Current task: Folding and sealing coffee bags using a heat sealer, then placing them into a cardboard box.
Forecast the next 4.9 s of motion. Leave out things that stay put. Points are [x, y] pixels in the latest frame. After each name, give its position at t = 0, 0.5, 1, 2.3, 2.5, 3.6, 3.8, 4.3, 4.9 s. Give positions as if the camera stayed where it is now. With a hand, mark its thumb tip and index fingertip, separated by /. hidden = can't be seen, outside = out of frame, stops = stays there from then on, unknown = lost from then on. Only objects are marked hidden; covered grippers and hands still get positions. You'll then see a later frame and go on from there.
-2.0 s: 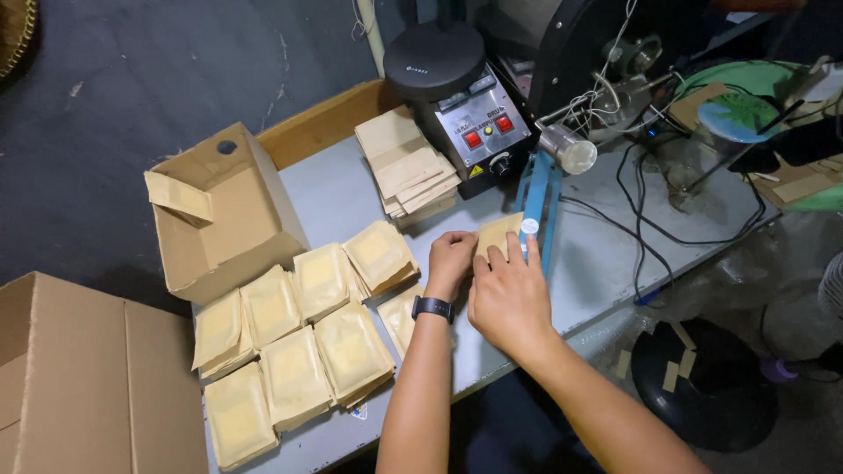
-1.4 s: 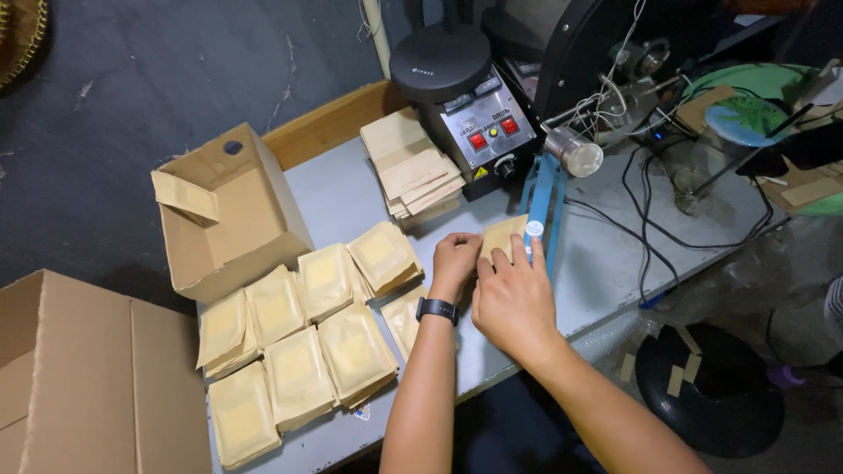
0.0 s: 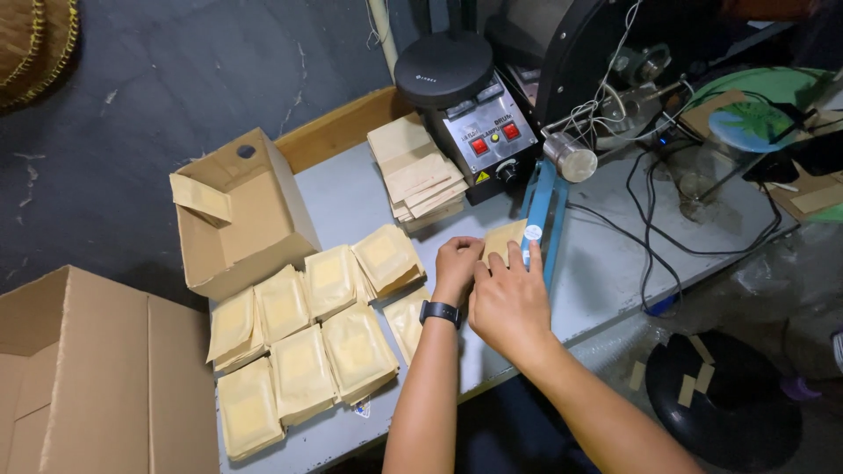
kraft paper coffee bag: [502, 242] [503, 245] [502, 243] [446, 308] [434, 331] [435, 399] [430, 390] [425, 349] [415, 335]
blue heat sealer: [539, 230] [540, 230] [539, 229] [536, 250] stops
left hand: [483, 243]/[480, 242] [482, 245]/[479, 244] [482, 246]/[478, 246] [409, 322]/[400, 316] [405, 357]/[395, 354] [408, 366]/[409, 380] [391, 356]/[398, 372] [385, 350]/[387, 354] [364, 357]/[363, 360]
right hand: [482, 285]/[482, 270] [481, 286]/[482, 272] [474, 287]/[481, 278] [475, 339]/[466, 318] [478, 322]/[457, 314] [444, 358]/[452, 383] [435, 362]/[448, 382] [432, 312]/[432, 321] [411, 306]/[418, 309]

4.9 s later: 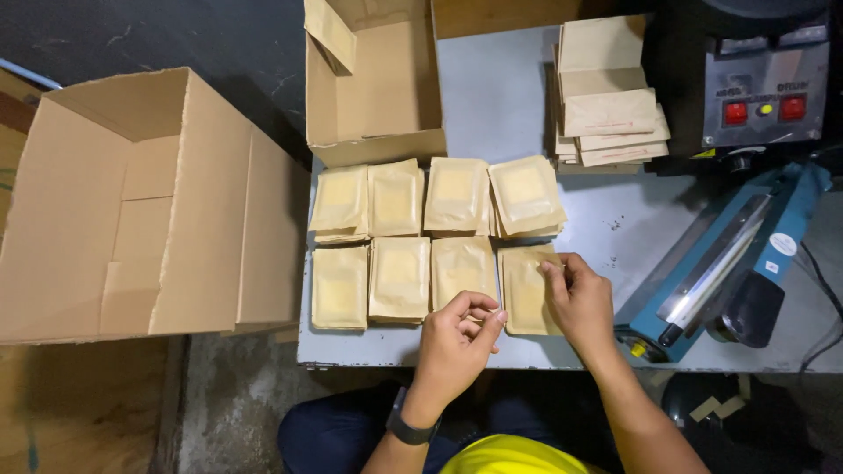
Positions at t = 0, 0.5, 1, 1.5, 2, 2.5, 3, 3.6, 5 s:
kraft paper coffee bag: [531, 290] [526, 286] [512, 287] stops
left hand: [504, 315]/[497, 314] [490, 307]/[484, 306] [414, 287]/[432, 259] [373, 245]/[380, 235] [391, 172]/[391, 164] [648, 257]/[668, 237] [739, 315]/[797, 282] [717, 337]/[735, 284] [333, 40]/[336, 26]
right hand: [548, 264]/[548, 267] [542, 259]/[557, 251] [528, 257]/[540, 245] [436, 154]/[421, 119] [449, 166]/[430, 130] [459, 180]/[448, 145] [506, 236]/[496, 210] [486, 240]/[477, 212] [433, 150]/[425, 122]

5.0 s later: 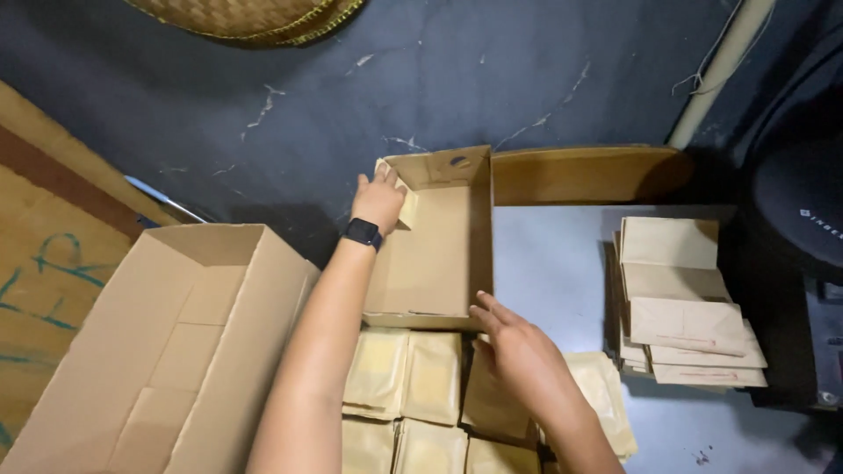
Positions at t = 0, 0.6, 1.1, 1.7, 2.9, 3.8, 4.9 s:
kraft paper coffee bag: [402, 200] [401, 214] [442, 280] [418, 454] outside outside outside
left hand: [396, 204]/[401, 191] [388, 208]/[391, 212] [416, 271]/[417, 272] outside outside outside outside
right hand: [480, 342]/[474, 307] [481, 348]/[476, 308] [467, 334]/[479, 278] [458, 404]/[453, 411] outside outside outside

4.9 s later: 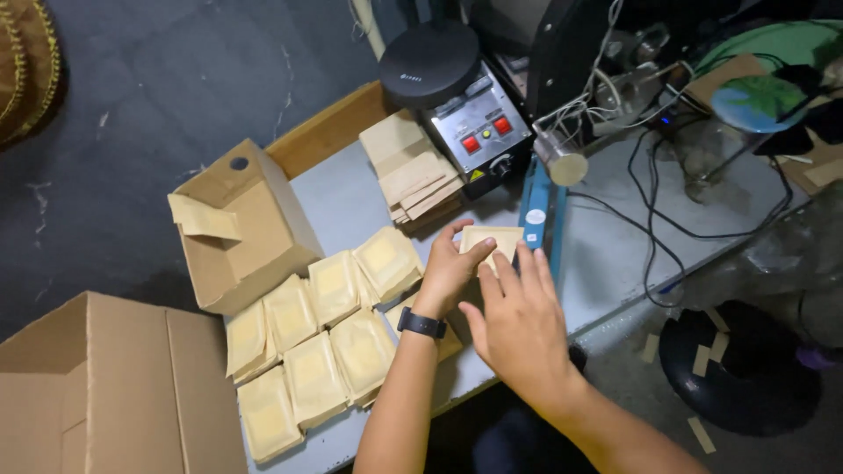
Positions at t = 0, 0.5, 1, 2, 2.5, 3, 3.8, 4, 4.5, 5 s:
left hand: [491, 240]/[475, 223] [488, 236]/[470, 218] [487, 235]/[471, 217] [474, 231]/[482, 247] [473, 232]/[482, 247] [475, 233]/[483, 247] [478, 234]/[483, 251] [478, 235]/[482, 252] [477, 234]/[474, 261] [484, 235]/[480, 244]
right hand: [466, 306]/[483, 261] [465, 304]/[489, 257] [472, 306]/[488, 264] [490, 298]/[488, 271] [491, 297]/[488, 272] [490, 296]/[489, 273] [488, 297]/[486, 275] [488, 297]/[486, 276] [487, 306]/[490, 277] [486, 307]/[485, 283]

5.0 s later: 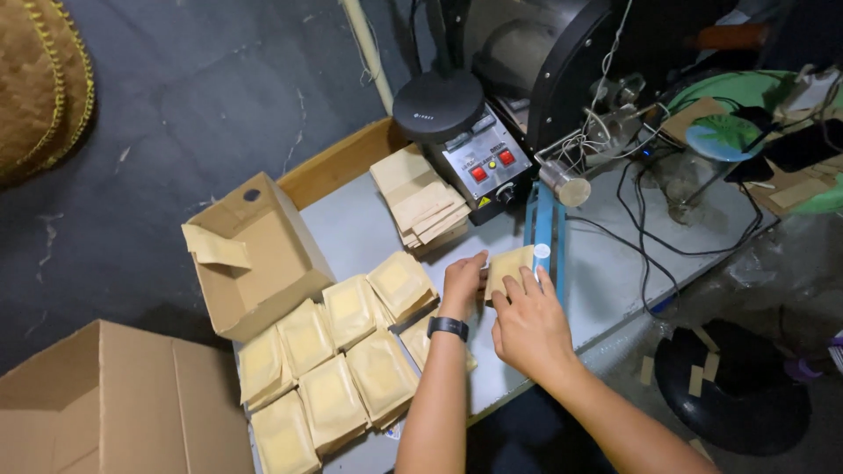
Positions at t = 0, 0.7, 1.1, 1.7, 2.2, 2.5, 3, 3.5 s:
kraft paper coffee bag: [510, 270] [474, 261] [497, 256] [507, 255] [505, 253] [503, 253] [504, 256] [507, 263]
left hand: [489, 254]/[484, 264] [466, 272]/[466, 256] [502, 282]/[498, 255] [506, 270]/[503, 249] [503, 268]/[499, 249] [500, 270]/[496, 249] [497, 269]/[474, 241] [486, 257]/[488, 264]
right hand: [499, 318]/[497, 296] [481, 293]/[489, 266] [477, 286]/[486, 257] [483, 304]/[494, 276] [484, 306]/[496, 277] [484, 309]/[496, 280] [486, 311]/[497, 281] [487, 308]/[500, 287]

